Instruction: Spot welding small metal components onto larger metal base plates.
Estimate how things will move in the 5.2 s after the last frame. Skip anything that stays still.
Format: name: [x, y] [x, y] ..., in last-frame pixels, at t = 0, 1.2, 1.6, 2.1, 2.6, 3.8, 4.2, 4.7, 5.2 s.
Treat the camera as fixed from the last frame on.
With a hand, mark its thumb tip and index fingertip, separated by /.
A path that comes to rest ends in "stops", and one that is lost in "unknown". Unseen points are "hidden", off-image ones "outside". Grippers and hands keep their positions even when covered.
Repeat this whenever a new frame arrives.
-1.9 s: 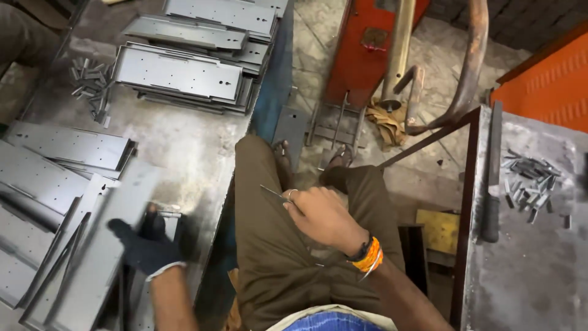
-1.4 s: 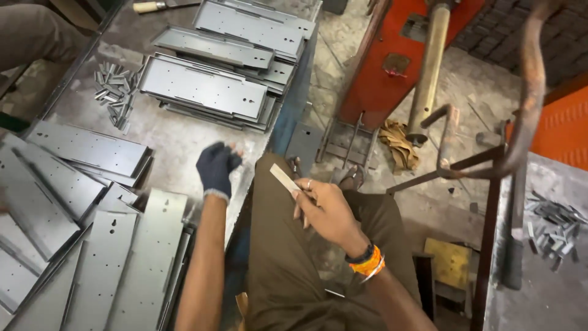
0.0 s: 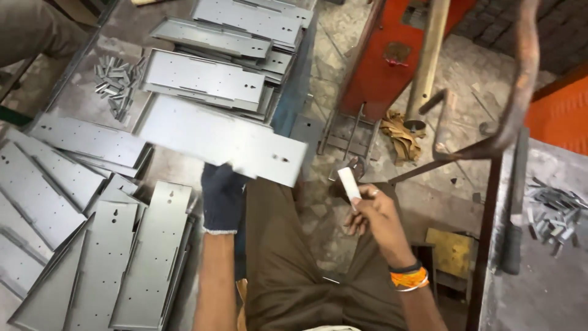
flat metal strip tool: [350, 185] [554, 237] [445, 229] [455, 224] [435, 231] [499, 231] [477, 195] [462, 198] [473, 183]
grey perforated metal base plate: [221, 140] [399, 193] [419, 207] [421, 216] [426, 215] [382, 189] [380, 162] [360, 163] [376, 146]
small metal clip: hidden hidden [428, 216] [409, 225] hidden [504, 204] [480, 173] [461, 180] [473, 171]
left hand: [229, 164]/[225, 147] [378, 203]/[384, 197] [402, 225]/[415, 216] [392, 233]/[408, 226] [391, 232]/[408, 224] [367, 213]/[373, 201] [365, 186]/[376, 171] [355, 188]/[364, 179] [369, 169]/[377, 158]
right hand: [356, 199]/[350, 197] [547, 233]/[555, 241] [442, 227]/[445, 223] [469, 232]/[467, 226] [439, 243]/[442, 234] [498, 221]/[511, 207] [475, 183]/[475, 196] [456, 189]/[460, 205] [466, 186]/[473, 171]

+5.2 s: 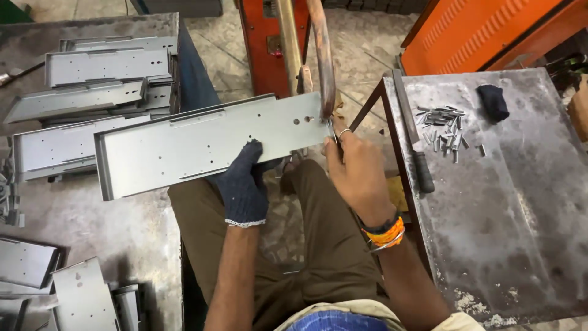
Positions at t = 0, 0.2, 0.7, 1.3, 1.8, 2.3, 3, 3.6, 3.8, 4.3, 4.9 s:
flat metal strip tool: [334, 134] [336, 133] [330, 137] [243, 209] [254, 199] [280, 187] [283, 185] [290, 183] stops
grey perforated metal base plate: [213, 144] [213, 138] [211, 145] outside outside stops
grey perforated metal base plate: [64, 147] [64, 147] [64, 147] [64, 147] [64, 147] [61, 136] [77, 141] [82, 135] [82, 133] [66, 136] [86, 193]
left hand: [259, 159]/[261, 147] [255, 151]/[260, 142] [256, 162]/[257, 148] [67, 313]/[79, 295] [136, 222]/[134, 218] [112, 141]/[124, 155] [119, 151]/[113, 154] [101, 123]/[105, 136] [113, 110]/[100, 129] [99, 123]/[103, 136] [109, 170]/[111, 178]
right hand: [328, 140]/[331, 124] [329, 135]/[331, 146] [327, 138]/[322, 124] [258, 221]/[250, 214] [265, 209]/[256, 202] [289, 196]/[285, 189] [295, 195]/[288, 190] [299, 191]/[295, 185] stops

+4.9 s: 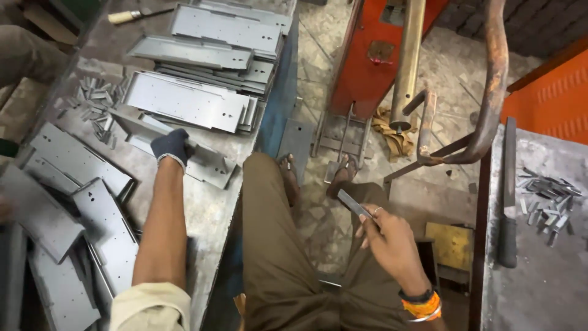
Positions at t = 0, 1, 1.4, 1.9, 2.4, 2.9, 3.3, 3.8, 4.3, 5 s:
flat metal strip tool: [354, 204] [380, 212] [443, 226] [554, 223] [554, 234] [425, 243] [420, 224] [464, 247] [460, 232] [467, 195]
grey perforated metal base plate: [165, 149] [277, 180] [283, 176] [354, 198] [373, 205] [399, 220] [379, 221] [368, 219] [350, 211] [366, 172]
grey perforated metal base plate: [200, 161] [183, 155] stops
small metal clip: hidden hidden hidden hidden [564, 225] [411, 226] [380, 226] [455, 232] [460, 213] [468, 173]
left hand: [182, 129]/[181, 136] [273, 179]/[297, 179] [271, 178]/[275, 170] [323, 200]/[326, 197] [343, 221]/[348, 215] [388, 233]/[394, 225] [371, 238]/[382, 229] [368, 236]/[378, 224] [342, 231]/[352, 218] [361, 191]/[376, 175]
right hand: [365, 218]/[360, 209] [391, 225]/[383, 218] [450, 239]/[446, 240] [537, 218]/[542, 226] [537, 229]/[539, 236] [424, 240]/[429, 237] [428, 231]/[427, 224] [453, 238]/[469, 236] [459, 224]/[460, 219] [464, 183]/[467, 174]

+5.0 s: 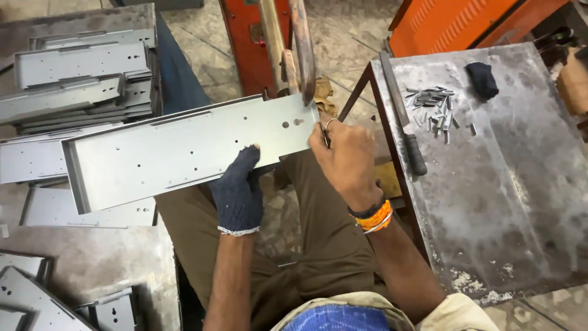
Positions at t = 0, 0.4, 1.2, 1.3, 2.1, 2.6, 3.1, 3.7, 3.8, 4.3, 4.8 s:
flat metal strip tool: [324, 134] [321, 138] [314, 131] [313, 132] [232, 197] [231, 188] [264, 180] [287, 169] [315, 163] [438, 131] [403, 140]
grey perforated metal base plate: [191, 152] [191, 156] [180, 140] [181, 144] [115, 303] outside outside outside outside hidden hidden
grey perforated metal base plate: [87, 210] [87, 210] [87, 210] [87, 210] [87, 210] [87, 210] [87, 210] [111, 221] [155, 223] [256, 166] [278, 157]
left hand: [254, 170]/[256, 150] [249, 176]/[253, 156] [239, 164]/[244, 139] [243, 166]/[245, 143] [155, 255]/[152, 247] [124, 289]/[126, 284] [120, 230]/[116, 239] [149, 242]/[131, 225] [172, 227]/[169, 213] [280, 185]/[280, 175] [300, 176]/[301, 161]
right hand: [315, 126]/[319, 118] [312, 131]/[321, 134] [307, 128]/[310, 110] [308, 133]/[308, 119] [238, 205]/[242, 201] [242, 198]/[248, 194] [275, 190]/[279, 190] [297, 180]/[295, 182] [324, 173]/[320, 181] [428, 134]/[432, 140] [423, 112]/[432, 107]

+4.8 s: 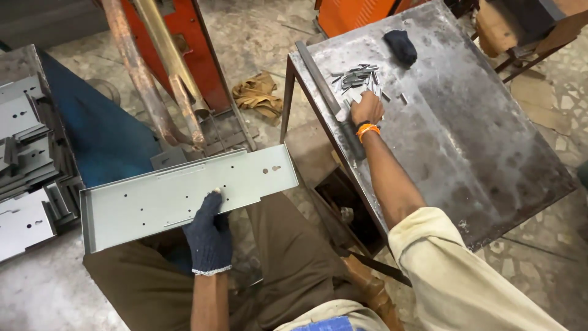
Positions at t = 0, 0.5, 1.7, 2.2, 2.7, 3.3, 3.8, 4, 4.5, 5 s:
flat metal strip tool: [326, 145] [259, 183] [272, 183] [245, 187] [212, 178] [219, 187] [210, 181] [215, 187] [157, 246] [119, 311]
grey perforated metal base plate: [188, 198] [189, 203] [140, 246] [99, 259] [36, 259] [48, 261] [28, 252] [41, 250] outside outside
small metal clip: hidden [238, 185] [261, 168] [232, 171] [197, 161] [208, 172] [200, 171] hidden hidden hidden
left hand: [225, 208]/[220, 193] [229, 212]/[233, 194] [204, 245]/[199, 223] [183, 249]/[172, 229] [163, 222]/[161, 207] [171, 227]/[167, 213] [155, 219]/[149, 197] [162, 218]/[158, 199] [123, 266]/[110, 254] outside
right hand: [355, 100]/[363, 94] [251, 185]/[258, 176] [266, 181]/[271, 169] [236, 185]/[236, 167] [196, 174]/[207, 169] [204, 184]/[219, 180] [200, 183]/[211, 176] [204, 188]/[207, 175] [171, 250]/[172, 240] [135, 317]/[130, 312]

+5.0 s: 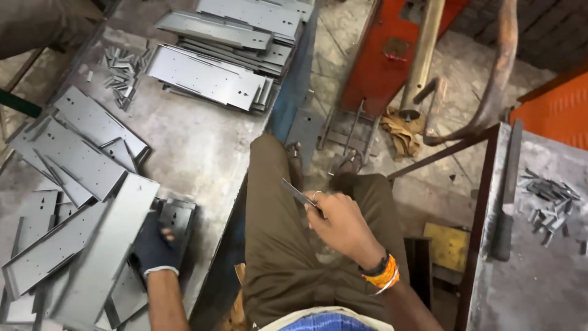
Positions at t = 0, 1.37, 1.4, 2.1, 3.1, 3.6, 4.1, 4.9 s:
flat metal strip tool: [300, 194] [361, 197] [364, 197] [526, 229] [537, 228] [462, 200] [442, 204] [468, 219]
grey perforated metal base plate: [106, 250] [132, 222] [132, 222] hidden hidden hidden hidden hidden
grey perforated metal base plate: [204, 76] [212, 98] [221, 105] [362, 167] [422, 179] [414, 186] [411, 188] [396, 187]
small metal clip: hidden hidden hidden hidden [519, 216] [417, 201] [408, 197] [464, 209]
left hand: [149, 213]/[161, 212] [225, 130]/[222, 113] [223, 132]/[221, 115] [331, 175]/[336, 168] [399, 196]/[394, 184] [402, 201]/[398, 189] [402, 204]/[400, 196] [394, 211]/[400, 202]
right hand: [308, 207]/[302, 201] [373, 210]/[364, 202] [375, 210]/[367, 204] [516, 244]/[514, 246] [518, 215]/[518, 216] [456, 209]/[463, 200] [443, 212]/[447, 204] [456, 213]/[464, 208]

